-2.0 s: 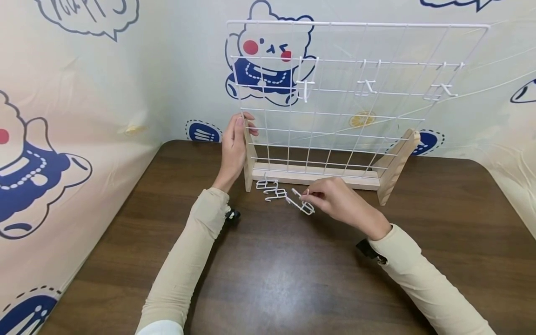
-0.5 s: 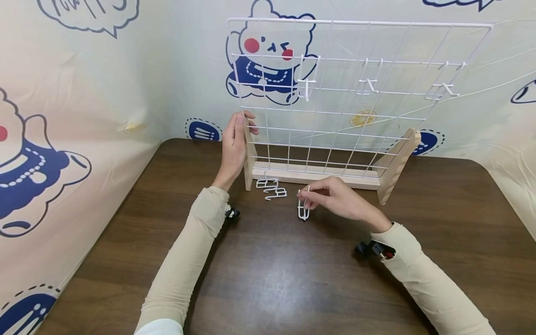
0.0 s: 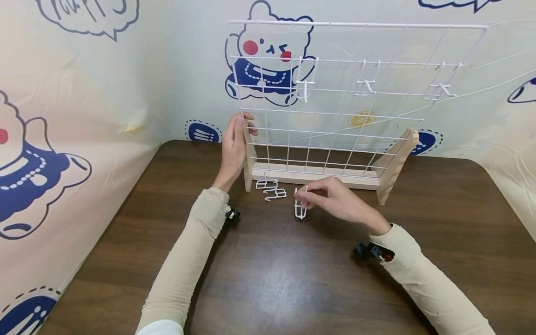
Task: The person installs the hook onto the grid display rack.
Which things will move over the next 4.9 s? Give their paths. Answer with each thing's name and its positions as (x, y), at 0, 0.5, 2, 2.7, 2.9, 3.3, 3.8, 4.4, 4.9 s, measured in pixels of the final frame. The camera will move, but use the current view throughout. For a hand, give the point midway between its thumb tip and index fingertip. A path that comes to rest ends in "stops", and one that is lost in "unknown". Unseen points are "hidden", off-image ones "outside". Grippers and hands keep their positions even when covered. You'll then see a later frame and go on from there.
white wire hook: (301, 204) (295, 195) (277, 129) stops
right hand: (290, 199) (284, 193) (261, 145) (261, 138) (257, 146) (254, 159) (262, 173) (268, 172) (264, 179)

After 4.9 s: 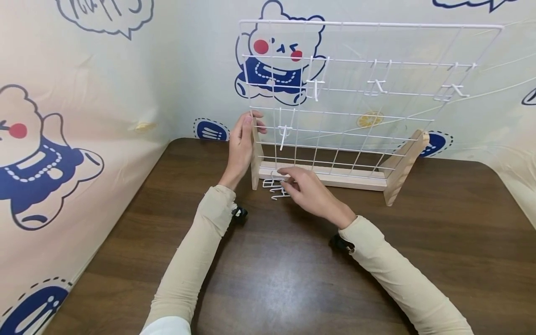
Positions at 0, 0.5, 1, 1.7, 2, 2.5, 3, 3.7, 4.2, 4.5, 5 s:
white wire hook: (281, 193) (284, 199) (285, 201) (285, 190) (289, 189) (291, 187) (296, 182) (307, 176) (313, 172) (318, 166) (328, 152)
right hand: (272, 178) (274, 192) (275, 198) (276, 189) (276, 188) (278, 186) (282, 180) (294, 174) (300, 175) (304, 172) (315, 158)

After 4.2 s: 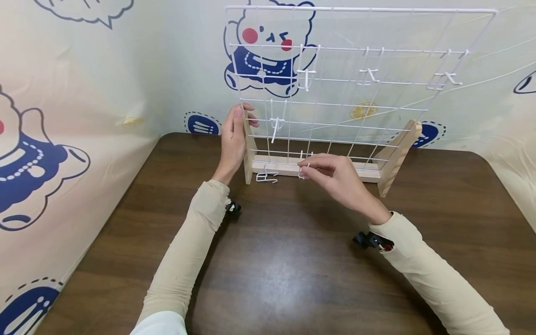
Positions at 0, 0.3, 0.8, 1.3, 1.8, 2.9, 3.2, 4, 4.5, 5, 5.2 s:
white wire hook: (305, 166) (309, 159) (319, 145) (325, 126) (328, 112) (328, 118) stops
right hand: (292, 169) (296, 166) (307, 152) (314, 132) (317, 119) (314, 132) (316, 135) (290, 157) (276, 165) (262, 168) (258, 168)

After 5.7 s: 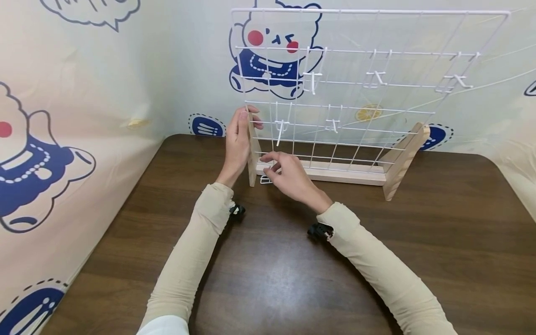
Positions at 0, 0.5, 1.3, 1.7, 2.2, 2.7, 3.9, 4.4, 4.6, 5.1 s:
white wire hook: (267, 179) (266, 183) (273, 186) (278, 183) (284, 179) (298, 180) (335, 179) (354, 170) (364, 166) (391, 156)
right hand: (255, 165) (256, 177) (260, 177) (264, 176) (269, 171) (280, 173) (320, 176) (343, 170) (354, 167) (381, 159)

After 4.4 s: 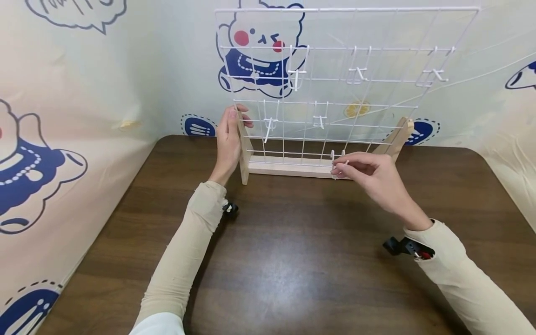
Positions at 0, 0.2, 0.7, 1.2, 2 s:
white wire hook: (338, 165) (348, 160) (373, 150) (393, 136) (384, 140)
right hand: (330, 166) (340, 163) (367, 154) (385, 138) (369, 151)

